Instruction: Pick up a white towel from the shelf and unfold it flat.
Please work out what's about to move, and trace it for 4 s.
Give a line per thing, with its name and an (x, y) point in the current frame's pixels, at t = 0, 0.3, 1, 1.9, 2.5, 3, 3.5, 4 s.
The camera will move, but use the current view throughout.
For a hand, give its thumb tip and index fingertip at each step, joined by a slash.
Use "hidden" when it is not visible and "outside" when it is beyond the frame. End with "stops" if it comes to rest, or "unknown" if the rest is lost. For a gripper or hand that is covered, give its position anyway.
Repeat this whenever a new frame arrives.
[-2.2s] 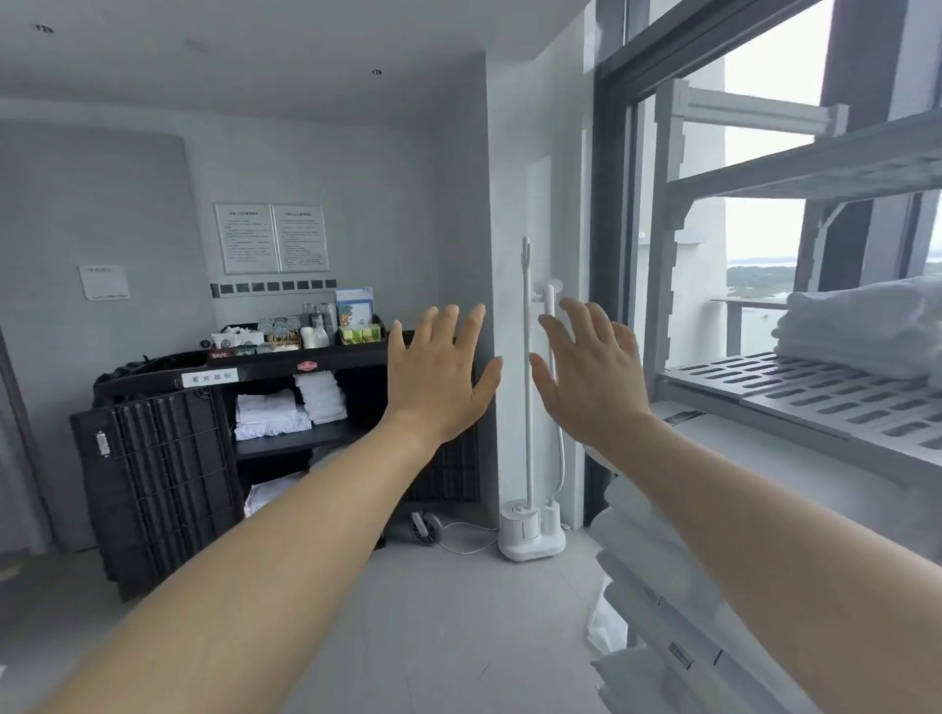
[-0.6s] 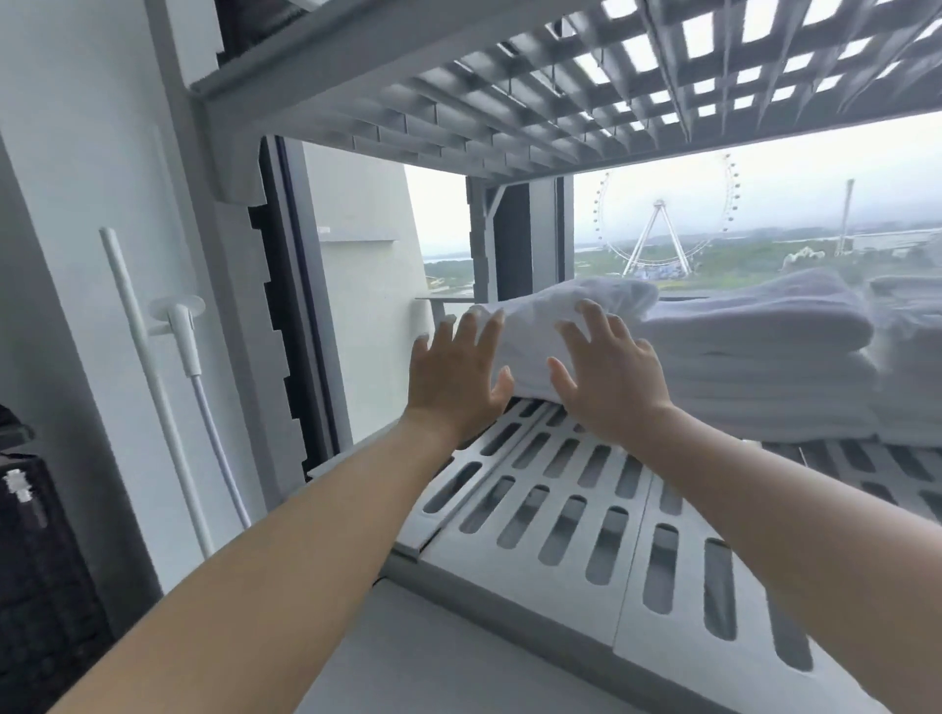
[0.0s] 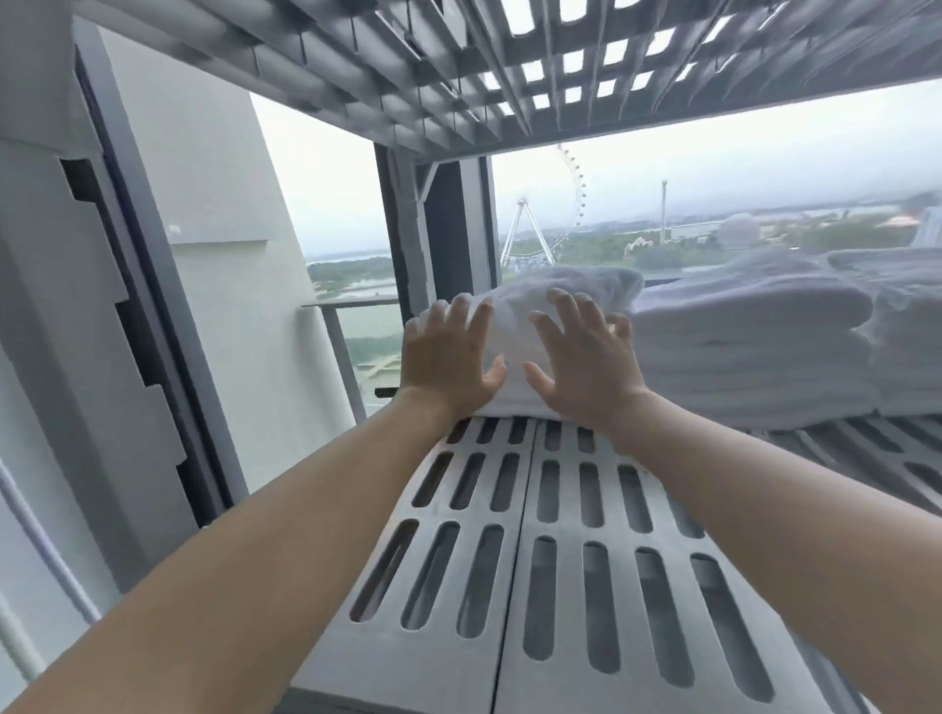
white towel: (523, 324) (526, 339) (526, 329) (532, 347) (540, 362) (621, 400) outside outside
left hand: (505, 355)/(485, 300) (520, 352)/(489, 303) (487, 353)/(483, 291) (505, 382)/(496, 323) (529, 397)/(494, 272) (589, 381)/(578, 325) outside outside
right hand: (527, 367)/(539, 316) (529, 366)/(524, 287) (575, 319)/(558, 286) (507, 362)/(502, 309) (562, 360)/(556, 338) (711, 406)/(689, 376) outside unknown

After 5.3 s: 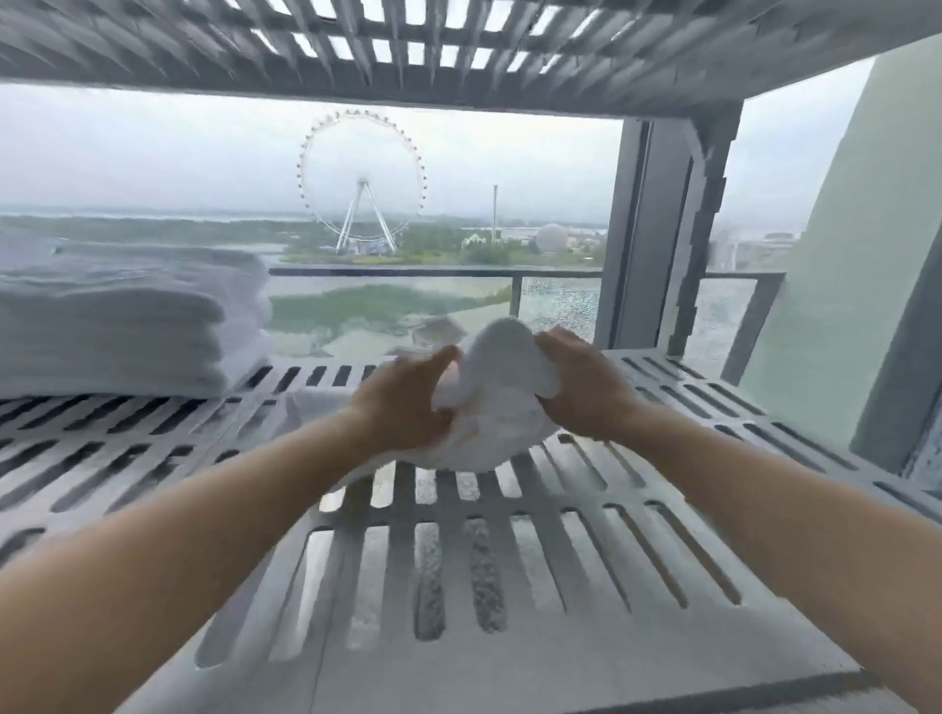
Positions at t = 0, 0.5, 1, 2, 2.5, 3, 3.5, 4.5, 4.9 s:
white towel: (489, 400) (526, 376) (520, 366) (516, 356) (505, 374) (520, 375) (551, 411) (520, 453) (503, 450)
left hand: (454, 403)/(458, 360) (488, 418)/(497, 399) (442, 407)/(474, 353) (458, 380)/(470, 365) (463, 391)/(455, 360) (488, 406)/(473, 382) (474, 446)/(471, 449) (522, 459)/(499, 384) (509, 417)/(487, 404)
right hand: (539, 384)/(530, 357) (547, 435)/(537, 393) (578, 411)/(530, 363) (574, 344)/(555, 333) (541, 390)/(516, 355) (573, 389)/(554, 357) (617, 427)/(566, 361) (526, 435)/(538, 433) (522, 350)/(502, 343)

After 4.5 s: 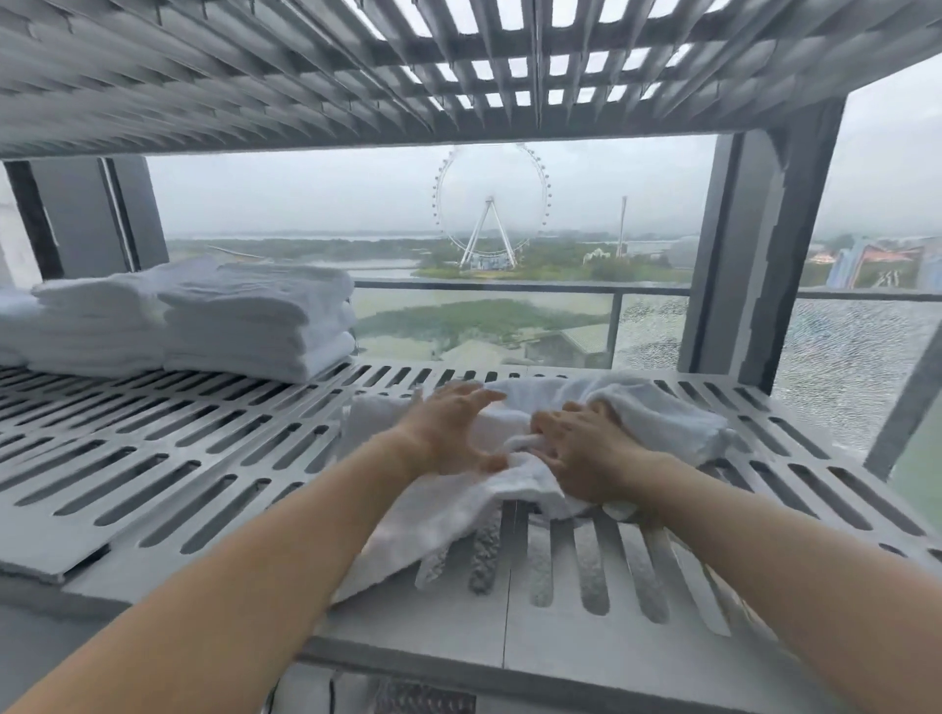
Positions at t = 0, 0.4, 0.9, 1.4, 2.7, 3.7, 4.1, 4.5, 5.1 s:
white towel: (515, 456) (514, 454) (518, 461) (517, 437) (520, 432) (517, 416) stops
left hand: (513, 461)/(508, 391) (515, 423)/(505, 410) (509, 392)/(508, 362) (483, 367)/(488, 362) (495, 355)/(490, 352) (483, 342)/(484, 326) (509, 343)/(499, 346) (522, 370)/(504, 358) (494, 350)/(493, 327)
right hand: (521, 440)/(538, 441) (544, 364)/(528, 355) (535, 391)/(521, 357) (546, 357)/(528, 341) (552, 355)/(531, 347) (546, 359)/(538, 353) (529, 353)/(533, 358) (546, 365)/(531, 345) (554, 369)/(563, 354)

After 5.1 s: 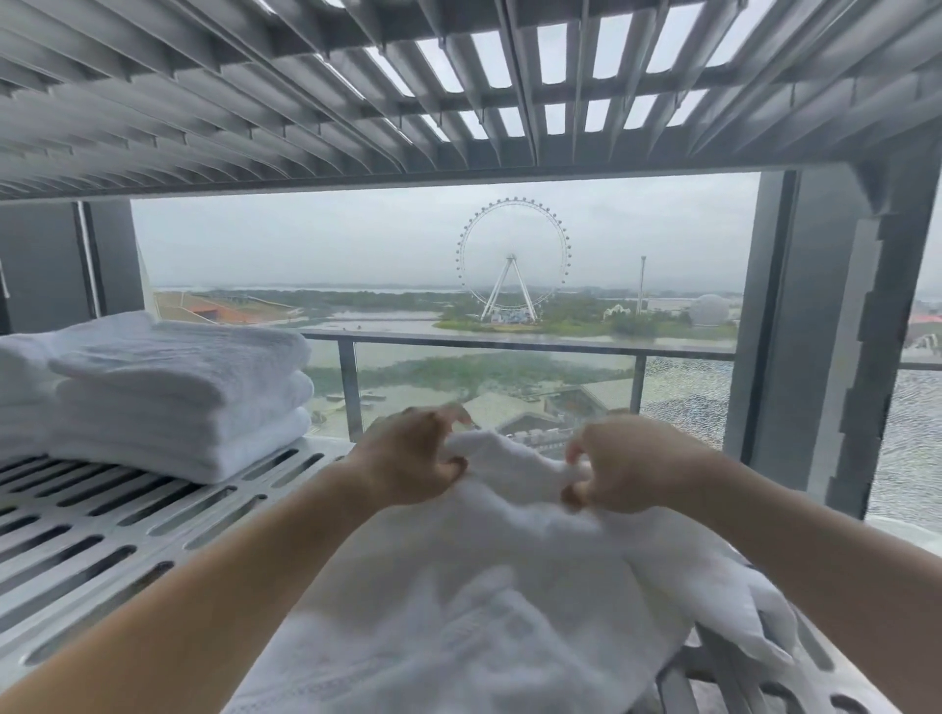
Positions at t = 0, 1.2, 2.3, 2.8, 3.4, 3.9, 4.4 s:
white towel: (500, 574) (486, 663) (539, 656) (541, 592) (546, 609) (562, 594) (553, 586)
left hand: (469, 456)/(471, 420) (493, 561)/(488, 534) (467, 486)/(457, 475) (552, 536)/(533, 495) (624, 562)/(612, 535) (517, 499)/(497, 467) (548, 515)/(546, 482)
right hand: (555, 490)/(569, 463) (523, 543)/(544, 521) (664, 508)/(662, 513) (570, 536)/(566, 502) (674, 538)/(643, 528) (575, 485)/(573, 461) (563, 510)/(558, 479)

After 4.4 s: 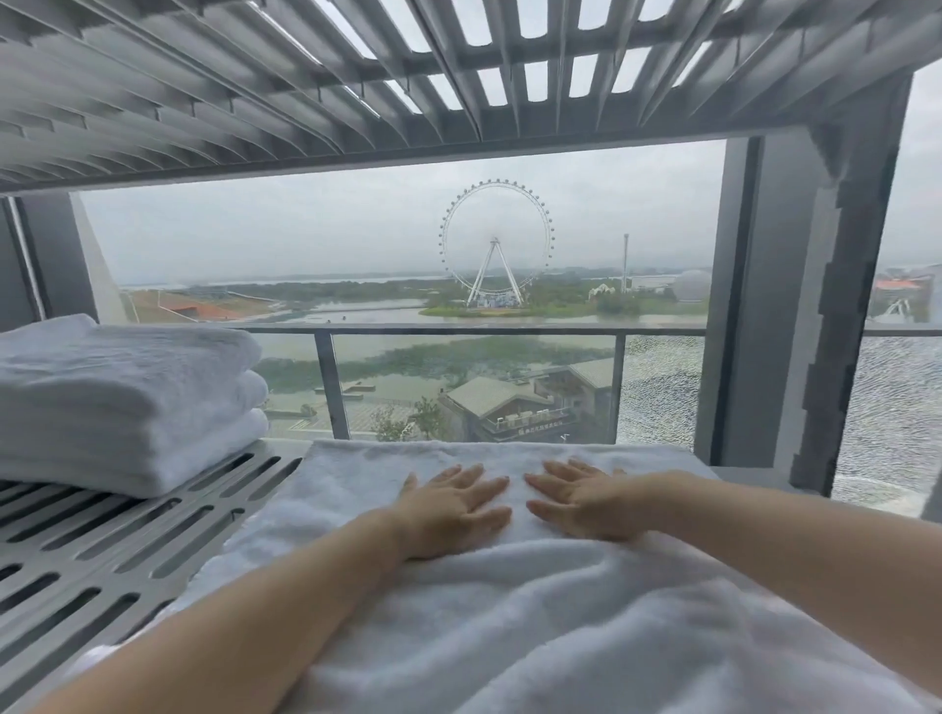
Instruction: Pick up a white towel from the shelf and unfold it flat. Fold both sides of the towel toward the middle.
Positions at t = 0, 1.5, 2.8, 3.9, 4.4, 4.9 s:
white towel: (515, 581) outside outside outside outside outside
left hand: (508, 510)/(509, 474) outside (182, 622)/(216, 631) outside outside outside
right hand: (524, 503)/(522, 470) outside (643, 550)/(585, 547) outside outside outside

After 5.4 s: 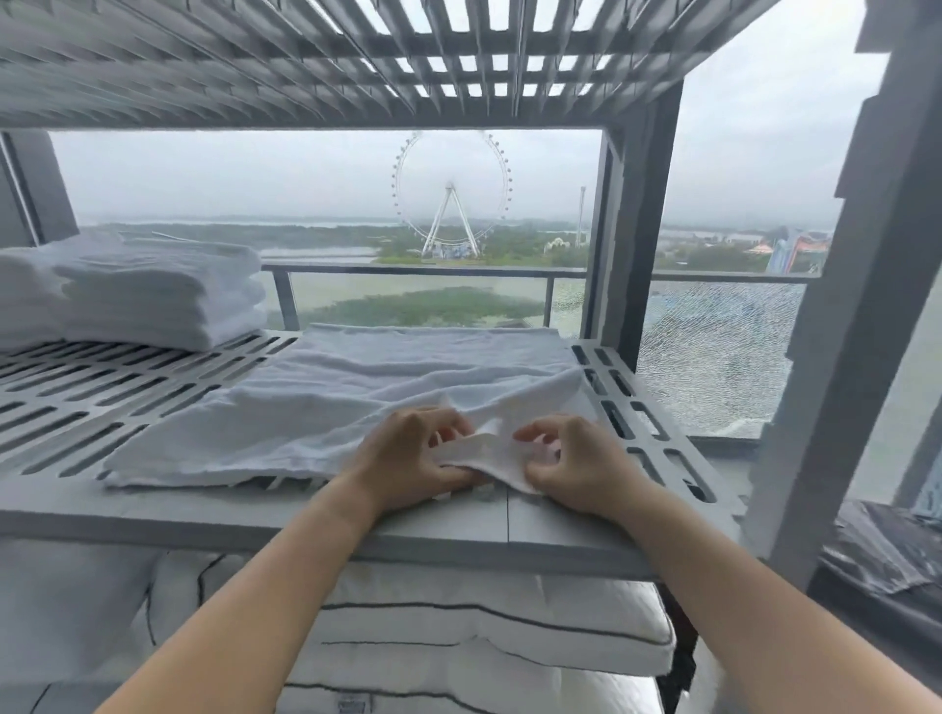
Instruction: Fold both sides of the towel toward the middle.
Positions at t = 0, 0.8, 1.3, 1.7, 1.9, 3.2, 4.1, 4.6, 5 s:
white towel: (405, 405) (439, 406) (448, 409) (455, 405) (457, 406) (443, 403) (412, 411) (368, 418) (397, 430)
left hand: (481, 475)/(469, 446) (553, 470)/(547, 462) (554, 471)/(550, 469) (572, 483)/(559, 475) (571, 487)/(557, 475) (487, 441)/(495, 437) (212, 483)/(286, 462) (283, 420)/(308, 436) (346, 354)/(352, 363)
right hand: (529, 460)/(514, 434) (584, 462)/(575, 428) (587, 434)/(585, 435) (566, 476)/(579, 474) (567, 486)/(574, 465) (616, 447)/(600, 446) (419, 473)/(378, 448) (392, 382)/(377, 395) (430, 347)/(434, 356)

